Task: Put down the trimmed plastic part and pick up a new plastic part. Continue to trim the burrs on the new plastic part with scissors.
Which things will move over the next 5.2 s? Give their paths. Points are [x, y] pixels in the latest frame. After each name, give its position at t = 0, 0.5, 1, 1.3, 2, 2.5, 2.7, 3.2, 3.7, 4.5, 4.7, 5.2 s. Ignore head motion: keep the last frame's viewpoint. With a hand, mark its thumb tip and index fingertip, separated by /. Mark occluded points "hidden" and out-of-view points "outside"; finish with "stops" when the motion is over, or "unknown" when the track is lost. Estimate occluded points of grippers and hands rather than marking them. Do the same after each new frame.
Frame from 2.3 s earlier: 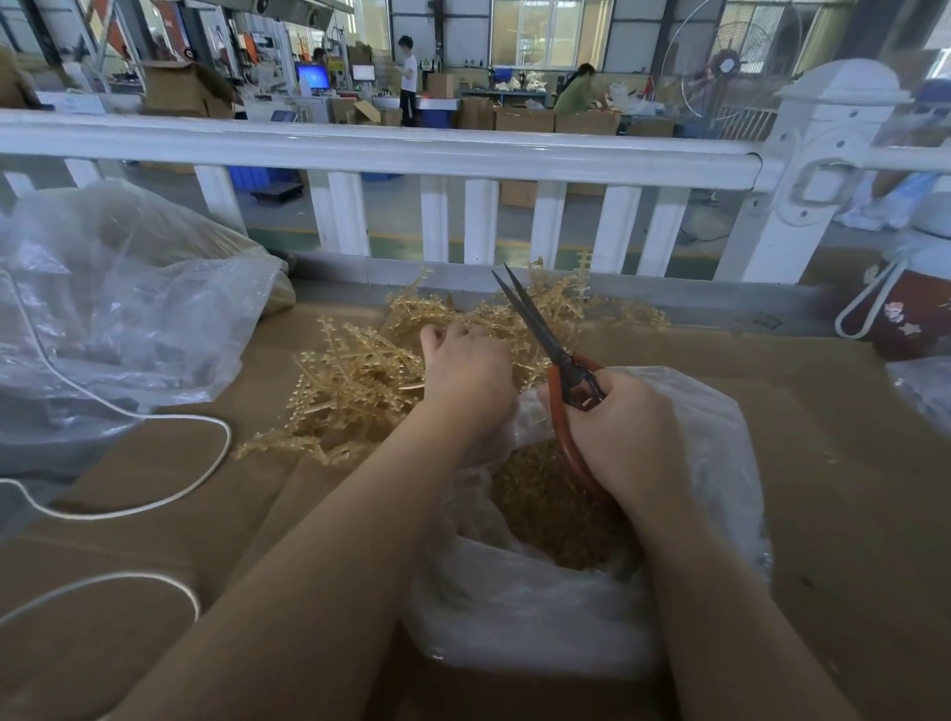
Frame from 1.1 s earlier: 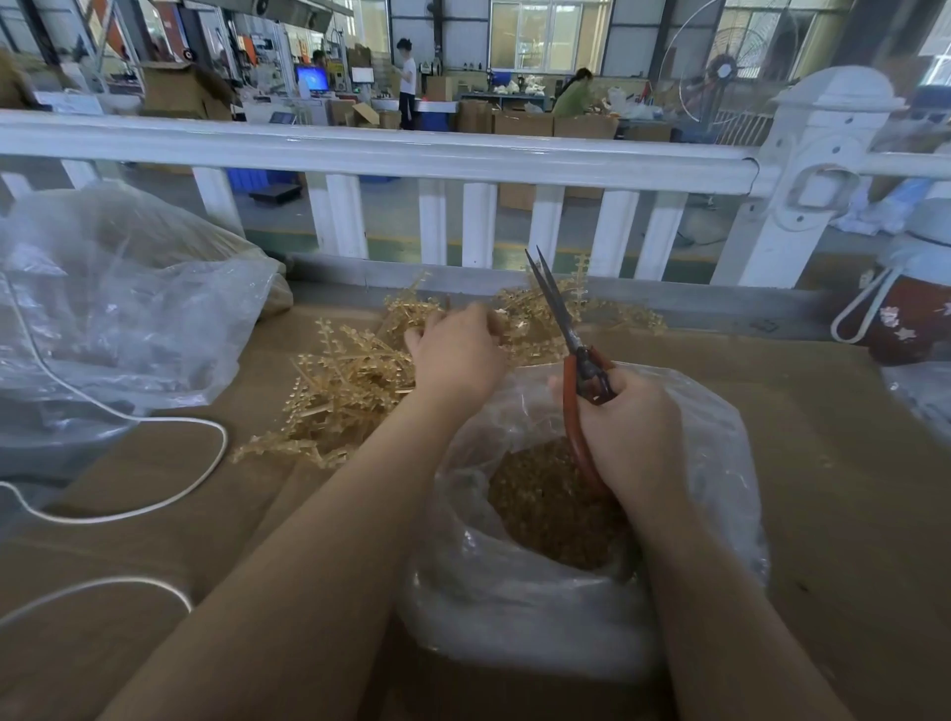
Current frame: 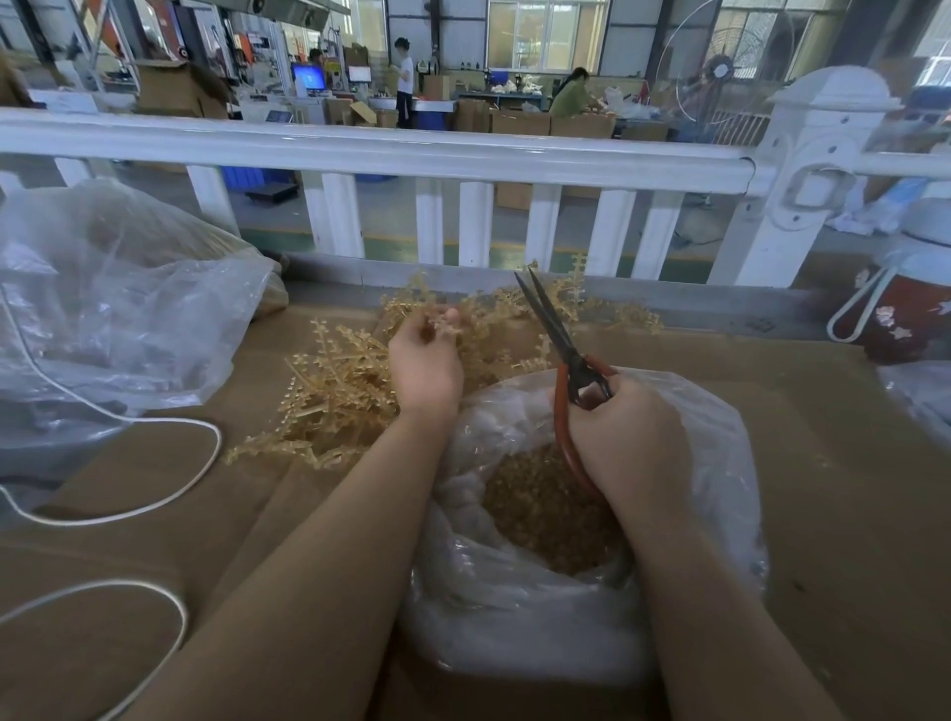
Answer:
red-handled scissors: [575, 367] [550, 391] [548, 388] [548, 393] [556, 389] [560, 392] [561, 392] [564, 380] [588, 357] [608, 339] [588, 342] [582, 342]
amber branched plastic part: [440, 321] [467, 302] [402, 309] [423, 295] [400, 306] [412, 297] [420, 297] [423, 301] [464, 305] [518, 365] [513, 356] [517, 356]
left hand: [443, 316]/[454, 310] [475, 296]/[484, 279] [377, 299]/[408, 298] [447, 297]/[451, 295] [397, 283]/[423, 279] [414, 272]/[464, 278] [413, 275]/[456, 276] [414, 276]/[457, 274] [490, 286]/[517, 294] [505, 328]/[495, 332] [482, 333]/[491, 317] [459, 358]/[479, 323]
right hand: [562, 368]/[576, 399] [538, 399]/[562, 402] [542, 398]/[565, 420] [539, 400]/[564, 417] [549, 398]/[578, 422] [545, 402]/[572, 419] [547, 400]/[575, 421] [554, 383]/[578, 415] [568, 363]/[571, 404] [570, 366]/[562, 355] [552, 391]/[533, 392] [539, 379]/[529, 383]

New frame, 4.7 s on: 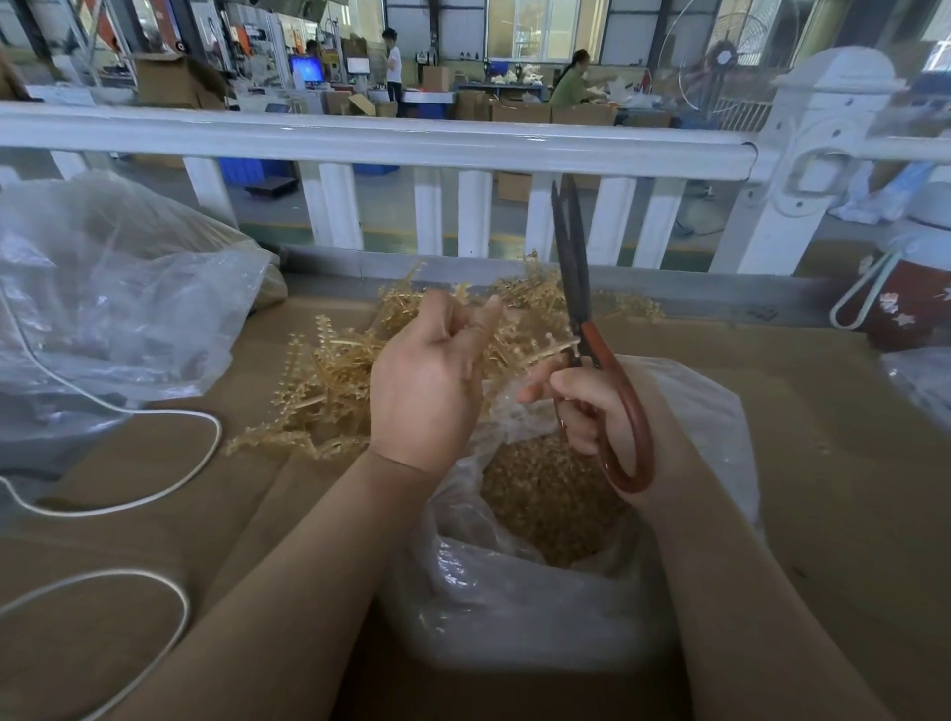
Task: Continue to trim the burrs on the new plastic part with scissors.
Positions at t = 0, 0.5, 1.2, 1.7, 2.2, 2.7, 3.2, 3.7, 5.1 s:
red-handled scissors: [584, 330] [577, 330] [619, 316] [598, 323] [600, 321] [583, 327] [550, 377] stops
amber branched plastic part: [508, 345] [512, 345] [554, 341] [522, 349] [516, 352] [508, 361] [469, 360] [468, 355] [462, 344]
left hand: [477, 322]/[487, 306] [455, 347]/[474, 312] [554, 367]/[557, 326] [530, 350]/[526, 367] [537, 369]/[543, 362] [529, 377]/[536, 387] [501, 365]/[508, 374] [487, 356]/[503, 359] [480, 350]/[495, 352]
right hand: [547, 380]/[528, 381] [534, 367]/[525, 371] [564, 348]/[567, 351] [554, 356]/[545, 359] [549, 361]/[552, 361] [537, 362]/[547, 364] [508, 415]/[543, 386] [524, 397]/[559, 386] [514, 405]/[555, 392]

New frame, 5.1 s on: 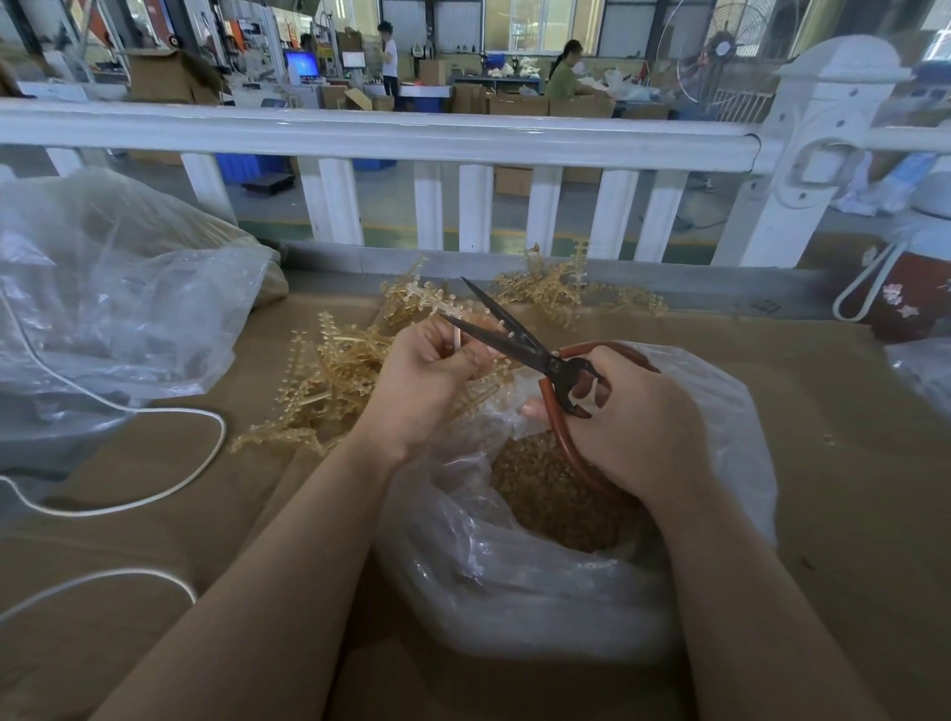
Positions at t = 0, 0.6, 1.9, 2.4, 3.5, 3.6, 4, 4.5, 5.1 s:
amber branched plastic part: [468, 339] [467, 340] [479, 339] [484, 342] [483, 348] [483, 347] [482, 352] [494, 382] [494, 379]
left hand: [487, 345]/[502, 347] [485, 341]/[485, 358] [488, 336]/[500, 331] [493, 336]/[508, 333] [503, 341]/[513, 331] [501, 341]/[509, 332] [480, 328]/[493, 327] [498, 342]/[500, 345] [487, 340]/[494, 330]
right hand: [522, 400]/[562, 387] [536, 390]/[555, 383] [525, 393]/[559, 378] [523, 391]/[555, 379] [539, 389]/[570, 395] [539, 388]/[571, 396] [529, 390]/[562, 390] [541, 381]/[565, 385] [539, 385]/[570, 399]

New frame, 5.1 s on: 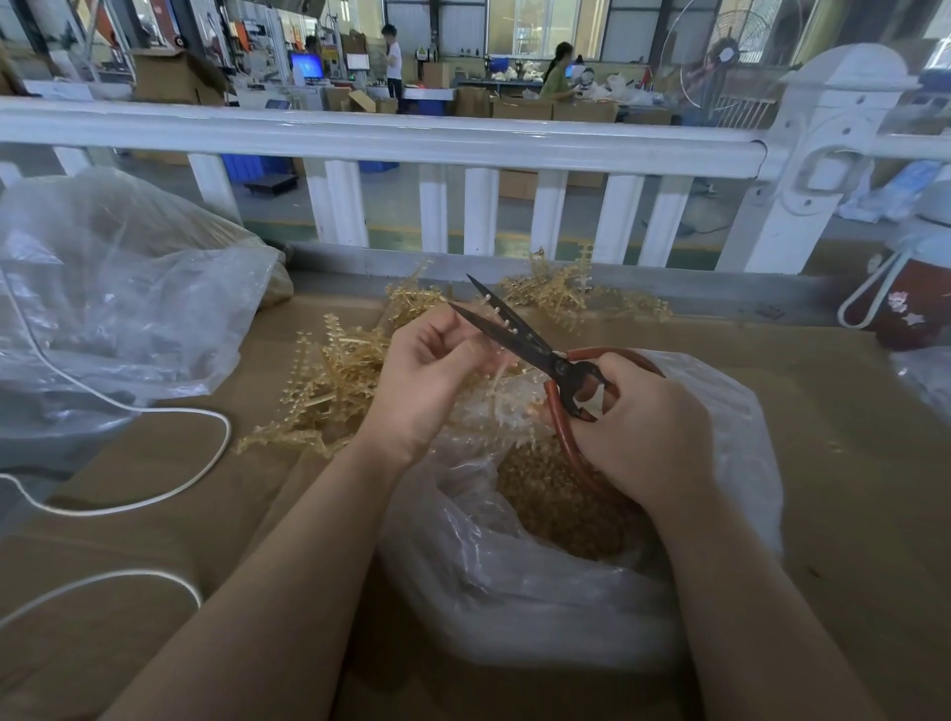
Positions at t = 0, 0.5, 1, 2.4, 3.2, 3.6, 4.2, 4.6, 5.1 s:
red-handled scissors: [563, 372] [564, 371] [562, 372] [562, 372] [562, 371] [564, 370] [584, 353] [579, 354] [649, 319]
amber branched plastic part: [502, 384] [507, 384] [505, 387] [507, 387] [509, 399] [512, 399] [519, 389] [529, 387] [564, 353]
left hand: [496, 344]/[503, 334] [510, 351]/[520, 343] [498, 345]/[508, 329] [491, 342]/[506, 338] [496, 349]/[518, 336] [502, 345]/[524, 334] [487, 335]/[502, 340] [510, 341]/[522, 344] [544, 384]/[535, 369]
right hand: [548, 390]/[578, 404] [553, 390]/[585, 404] [549, 392]/[580, 408] [536, 393]/[567, 395] [526, 400]/[562, 390] [529, 399]/[561, 389] [546, 376]/[566, 387] [540, 392]/[550, 379] [589, 356]/[582, 358]

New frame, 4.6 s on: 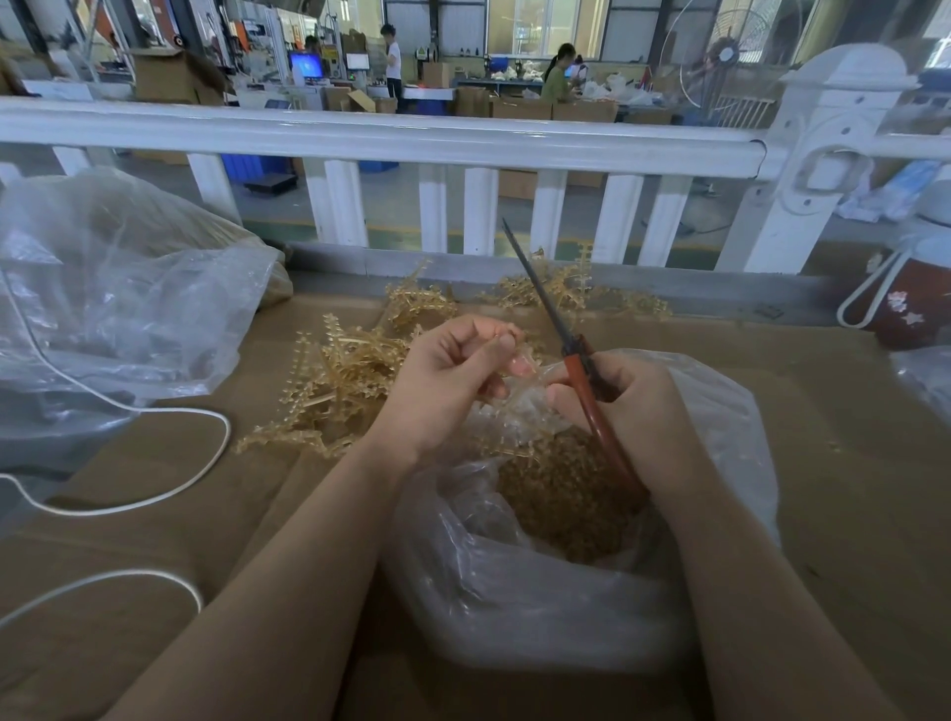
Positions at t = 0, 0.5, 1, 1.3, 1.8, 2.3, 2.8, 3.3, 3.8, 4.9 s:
red-handled scissors: [576, 354] [646, 318] [625, 322] [599, 322] [593, 325] [594, 324] [579, 349] [555, 375] stops
amber branched plastic part: [528, 387] [562, 352] [552, 343] [547, 348] [540, 340] [539, 340] [491, 309] [448, 301] [442, 310] [445, 312]
left hand: [508, 341]/[520, 344] [541, 383]/[534, 368] [544, 384]/[538, 388] [522, 384]/[540, 385] [545, 377]/[537, 392] [559, 396]/[552, 392] [515, 354]/[505, 358] [477, 354]/[476, 347] [479, 354]/[487, 343] [481, 361]/[486, 342]
right hand: [538, 391]/[548, 379] [587, 355]/[580, 358] [578, 352]/[571, 361] [545, 380]/[558, 360] [551, 369]/[554, 361] [545, 372]/[559, 361] [535, 386]/[558, 365] [520, 413]/[553, 384] [516, 414]/[557, 401] [521, 411]/[556, 394]

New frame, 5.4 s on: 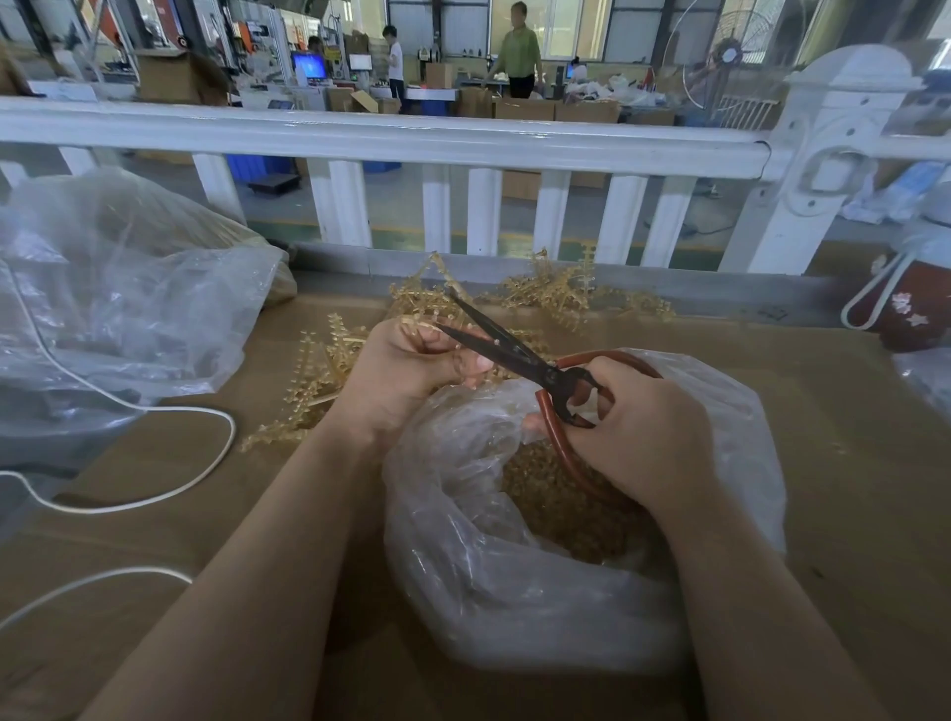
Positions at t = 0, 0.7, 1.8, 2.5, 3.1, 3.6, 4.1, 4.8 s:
red-handled scissors: [557, 382] [559, 382] [558, 379] [555, 380] [555, 380] [562, 368] [570, 362] [565, 373]
amber branched plastic part: [449, 315] [466, 318] [470, 327] [469, 329] [470, 328] [516, 367] [517, 356] [492, 330]
left hand: [493, 362]/[496, 347] [479, 349]/[493, 347] [492, 364]/[510, 355] [491, 365]/[508, 349] [488, 364]/[506, 349] [520, 393]/[528, 383] [511, 356]/[516, 378] [492, 341]/[495, 357]

